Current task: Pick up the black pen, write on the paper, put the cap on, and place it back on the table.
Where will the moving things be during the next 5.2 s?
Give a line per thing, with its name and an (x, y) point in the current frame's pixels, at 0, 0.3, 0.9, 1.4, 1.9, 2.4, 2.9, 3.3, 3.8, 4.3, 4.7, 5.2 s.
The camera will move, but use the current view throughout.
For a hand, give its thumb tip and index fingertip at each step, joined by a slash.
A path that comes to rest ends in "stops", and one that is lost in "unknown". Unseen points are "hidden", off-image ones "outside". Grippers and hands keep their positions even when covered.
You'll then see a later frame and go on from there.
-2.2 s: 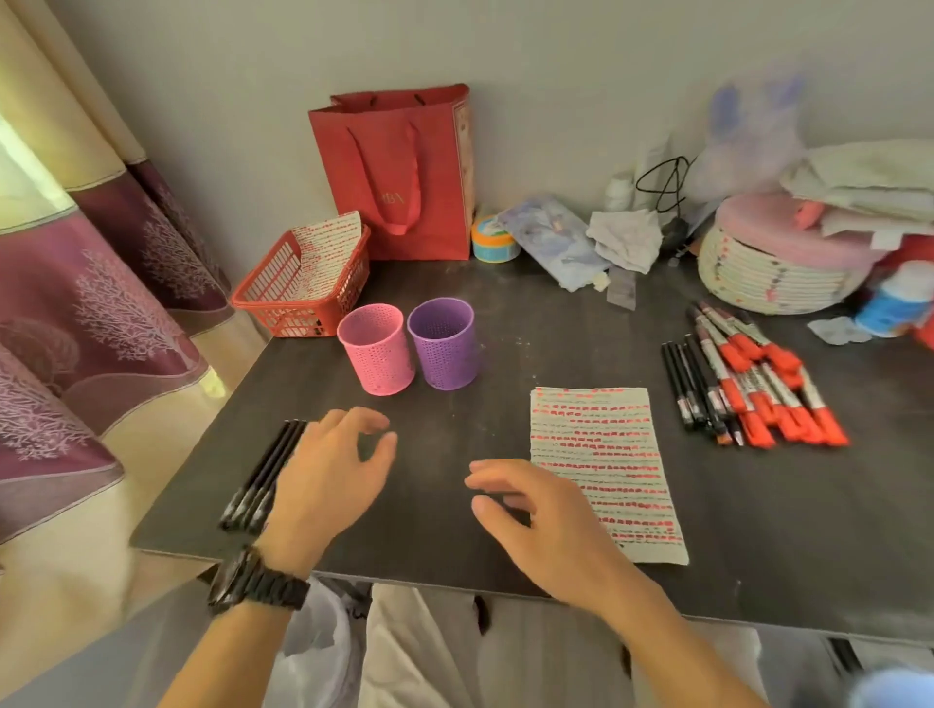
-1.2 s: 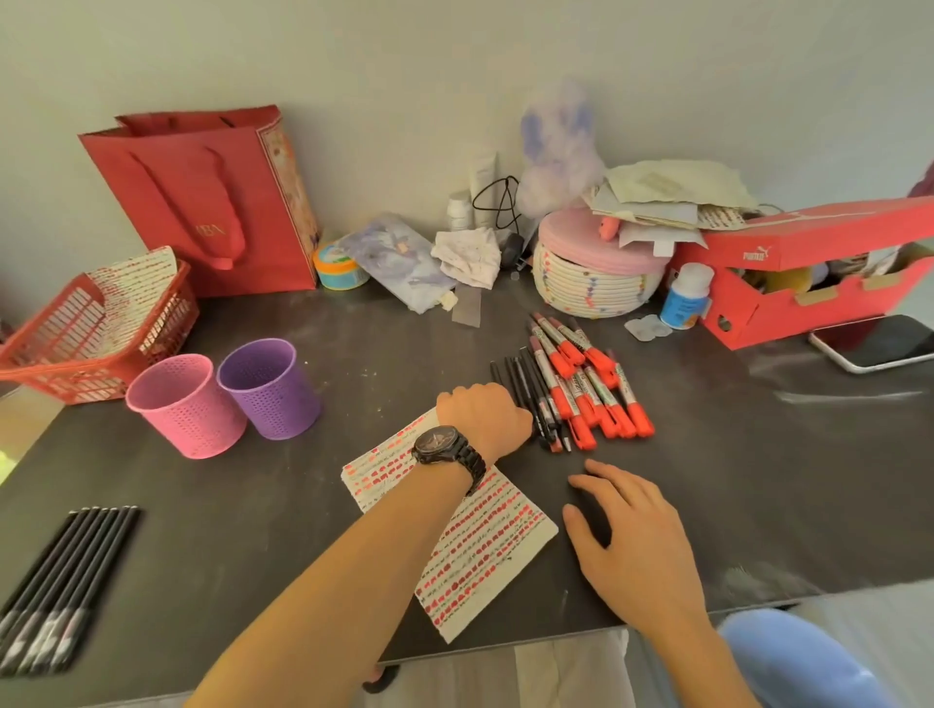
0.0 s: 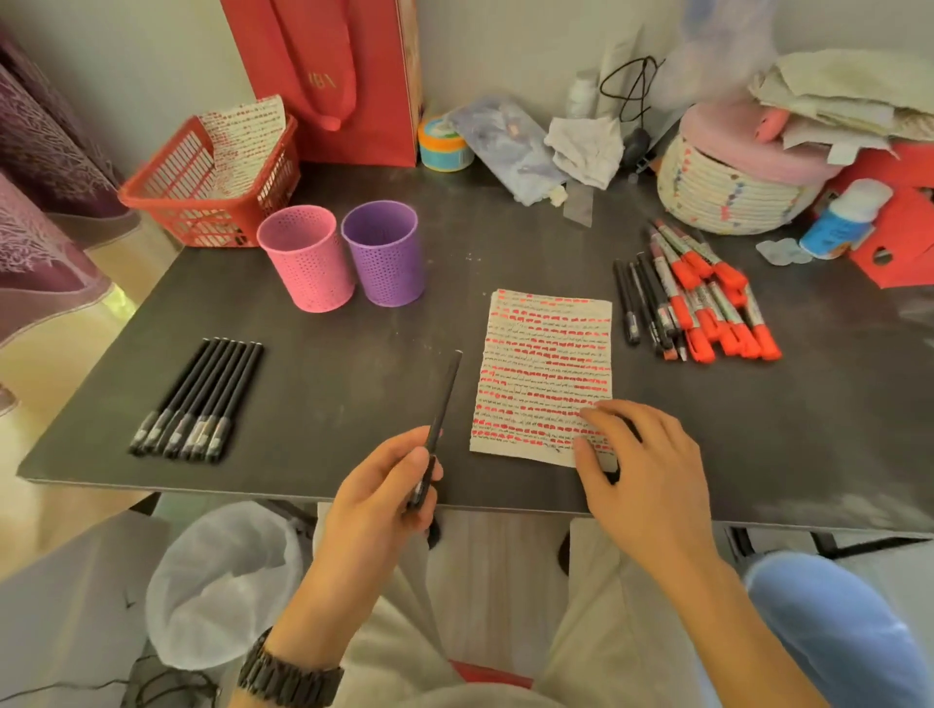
black pen: (439, 423) (459, 461) (531, 510) (555, 502) (575, 473) (622, 406) (590, 410) (588, 416) (585, 415) (588, 416) (608, 411) (610, 554)
pen cap: (419, 489) (432, 531) hidden hidden (479, 564) (434, 409) (468, 411) stops
left hand: (430, 457)/(443, 436) (435, 495)/(465, 477) (502, 540)/(509, 592) (531, 526)/(497, 615) (526, 569)/(486, 599) (489, 404)/(458, 407) (518, 454)/(489, 404) (517, 456)/(487, 404) (517, 455)/(487, 403) (517, 455)/(487, 404) (516, 455)/(488, 405) (513, 458)/(484, 413)
right hand: (585, 442)/(588, 419) (589, 439)/(591, 413) (523, 510)/(504, 513) (542, 500)/(521, 511) (591, 428)/(581, 467) (581, 375)/(567, 380) (536, 393)/(553, 422) (540, 407)/(552, 429) (540, 407)/(552, 430) (542, 407)/(555, 432) (581, 388)/(569, 394) (556, 534)/(571, 576)

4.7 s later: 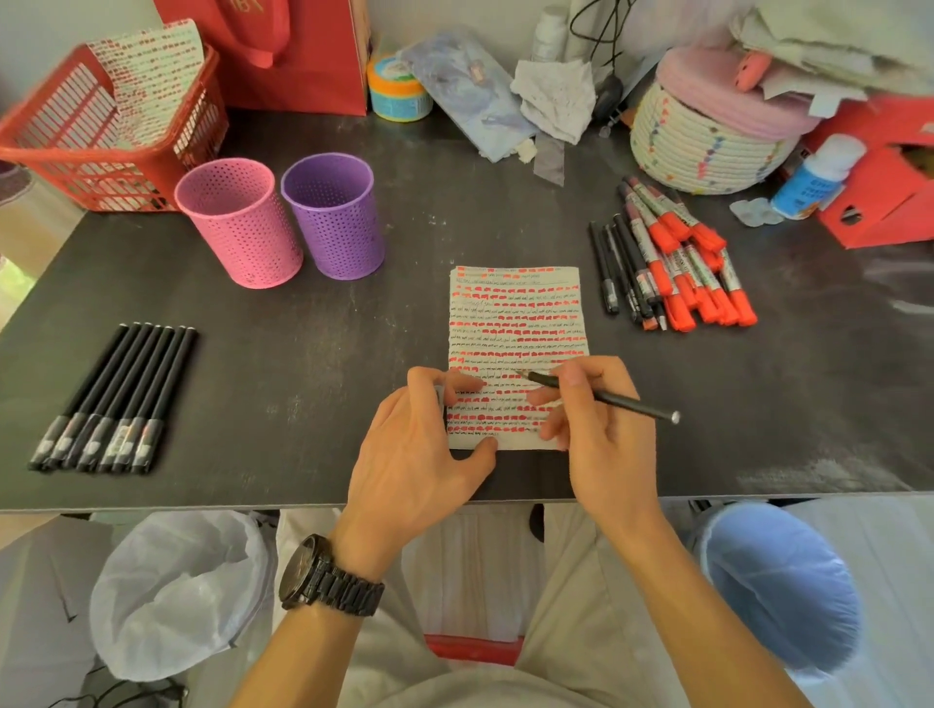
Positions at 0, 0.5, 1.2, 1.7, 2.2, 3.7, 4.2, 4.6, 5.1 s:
black pen: (598, 394) (606, 548) (599, 417) (574, 400) (575, 399) (573, 405) (617, 428) (706, 437) (644, 455)
pen cap: (441, 399) (439, 400) (440, 397) (441, 397) (442, 398) (441, 400) (441, 402) (440, 405) (409, 421)
left hand: (495, 441)/(464, 390) (492, 445)/(461, 400) (497, 442)/(462, 395) (487, 440)/(463, 393) (487, 442)/(461, 395) (490, 444)/(465, 394) (490, 444)/(466, 396) (487, 445)/(470, 396) (456, 432)/(436, 424)
right hand: (567, 369)/(554, 375) (548, 532)/(564, 572) (574, 372)/(582, 419) (539, 363)/(530, 392) (520, 386)/(536, 416) (522, 393)/(544, 425) (552, 399)/(564, 427) (643, 398)/(643, 438) (598, 432)/(577, 440)

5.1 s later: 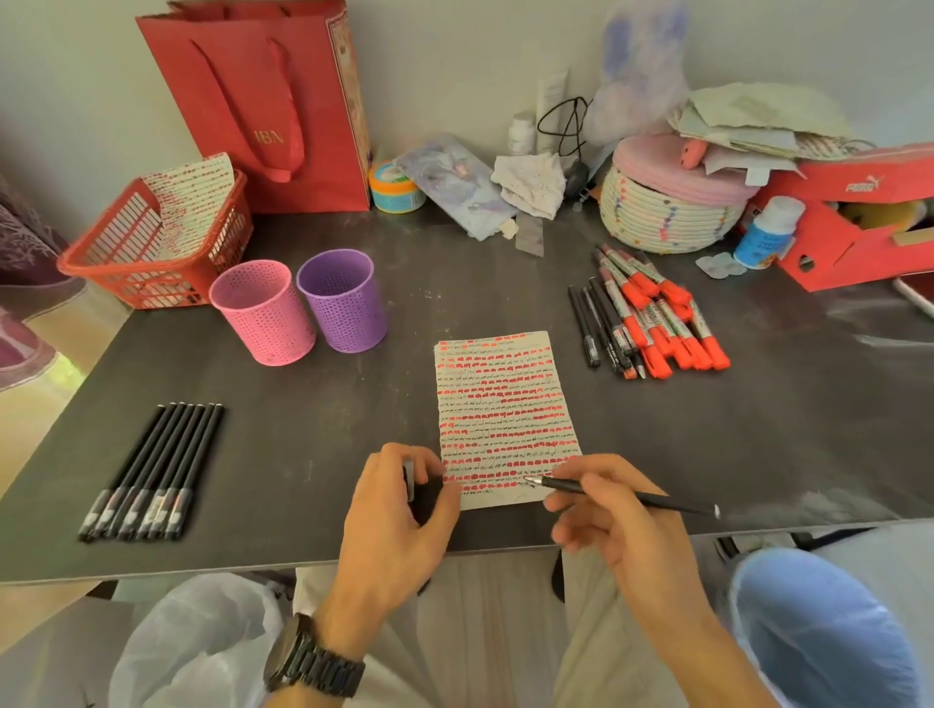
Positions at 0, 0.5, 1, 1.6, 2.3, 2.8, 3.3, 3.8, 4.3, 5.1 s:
black pen: (622, 495) (554, 453) (552, 455) (553, 453) (589, 454) (561, 509) (552, 517) (528, 524) (495, 519) (77, 453)
pen cap: (410, 476) (421, 472) (420, 471) (421, 473) (373, 481) (386, 517) (415, 528) (421, 527) (409, 558) (195, 526)
left hand: (454, 484)/(435, 477) (467, 495)/(448, 464) (468, 495)/(447, 464) (468, 494)/(448, 456) (417, 464)/(411, 481) (431, 506)/(419, 496) (451, 518)/(455, 502) (473, 509)/(474, 503) (464, 559)/(459, 525) (45, 492)/(62, 483)
right hand: (581, 476)/(559, 484) (502, 446)/(519, 475) (505, 451)/(521, 477) (508, 450)/(521, 476) (565, 430)/(533, 423) (542, 509)/(516, 499) (533, 519)/(505, 511) (510, 528)/(489, 508) (480, 529)/(471, 516) (261, 541)/(285, 459)

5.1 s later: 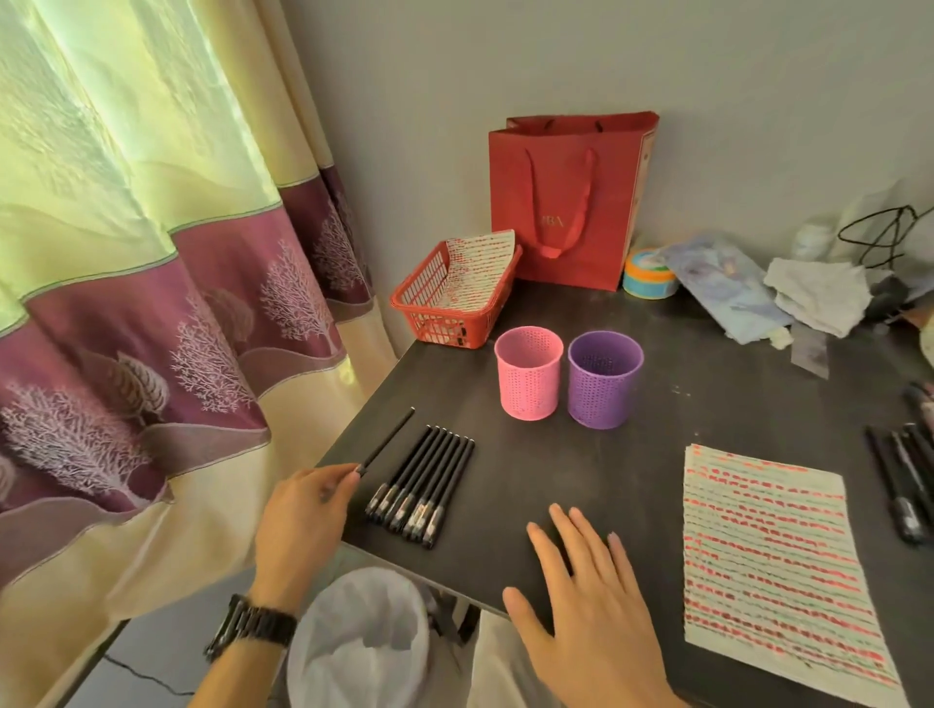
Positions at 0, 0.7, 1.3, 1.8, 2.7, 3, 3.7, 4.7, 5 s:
black pen: (379, 448) (397, 460) (413, 469) stops
black pen: (893, 485) (893, 485) (893, 485) (893, 485) (924, 432) outside outside (887, 647) (882, 646)
pen cap: (485, 559) (379, 494) hidden hidden hidden (372, 497) stops
pen cap: (908, 521) (908, 521) (908, 521) (908, 521) (870, 662) outside (690, 631) (698, 598) (697, 597)
left hand: (354, 471)/(361, 466) (366, 486)/(371, 476) (439, 503)/(428, 471) (827, 563)/(829, 516) (922, 479)/(888, 494) outside (770, 687)/(710, 667) (742, 640)/(722, 582) (741, 639)/(720, 582)
right hand: (509, 589)/(524, 513) (511, 588)/(528, 518) (561, 591)/(552, 539) outside outside outside/(925, 663) outside (805, 597)/(812, 637) (799, 596)/(807, 639)

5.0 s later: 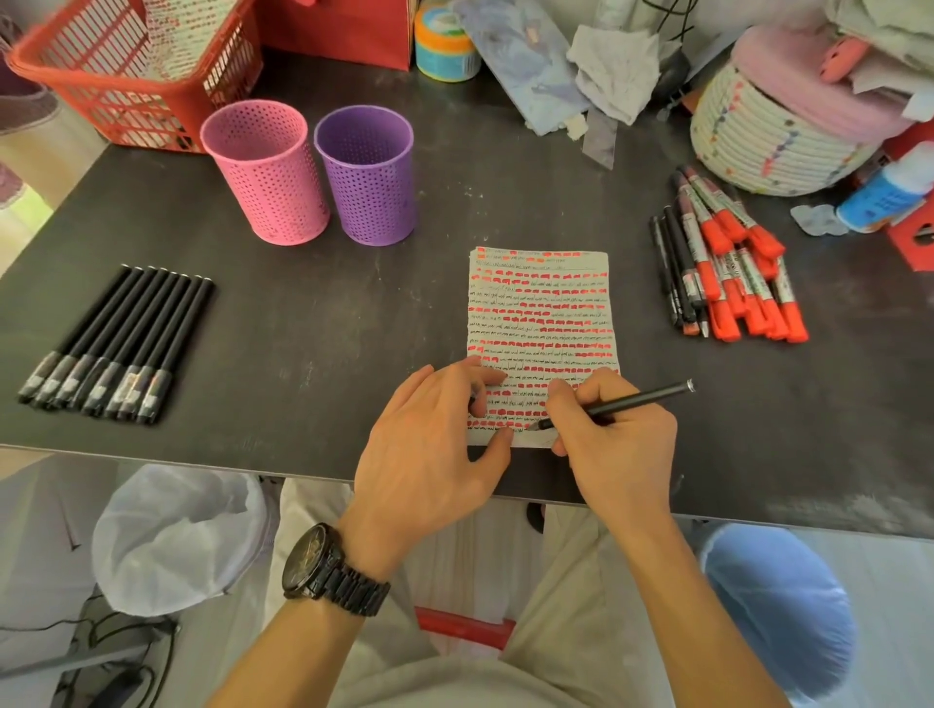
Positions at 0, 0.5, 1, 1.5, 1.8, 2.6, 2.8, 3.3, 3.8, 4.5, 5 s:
black pen: (613, 406) (615, 405) (616, 404) (643, 394) (626, 389) (607, 395) (605, 397) (560, 406) (563, 403) (22, 275) (48, 332)
pen cap: (471, 403) (471, 402) (472, 403) (433, 380) (444, 383) (474, 391) (480, 394) (467, 415) (474, 410) outside (15, 381)
left hand: (506, 430)/(491, 384) (506, 432)/(490, 388) (508, 433)/(494, 388) (453, 380)/(457, 398) (466, 371)/(485, 343) (488, 403)/(500, 376) (493, 404)/(508, 377) (499, 411)/(510, 376) (502, 409)/(515, 376) outside outside/(17, 354)
right hand: (556, 380)/(558, 416) (560, 382)/(563, 417) (562, 381)/(564, 416) (615, 372)/(590, 360) (599, 378)/(590, 373) (585, 388)/(574, 381) (571, 389)/(569, 386) (554, 396)/(545, 389) (546, 402)/(542, 381) (490, 415)/(500, 399) (326, 449)/(328, 407)

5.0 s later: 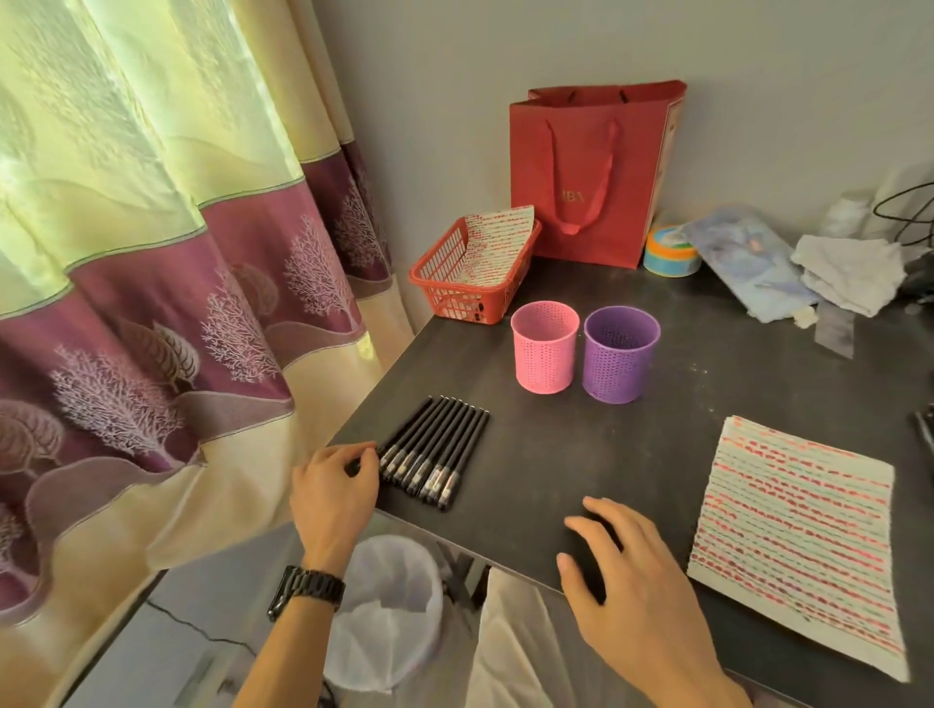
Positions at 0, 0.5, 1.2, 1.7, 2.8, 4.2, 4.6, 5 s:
left hand: (364, 449)/(377, 443) (376, 446)/(384, 444) (379, 436)/(379, 437) (381, 443)/(385, 441) (729, 540)/(732, 502) (774, 696)/outside outside (783, 689)/(706, 663)
right hand: (563, 569)/(568, 532) (565, 567)/(571, 536) (567, 564)/(572, 535) (566, 564)/(571, 536) outside (815, 705)/(767, 682) outside/(778, 703) outside/(902, 652)

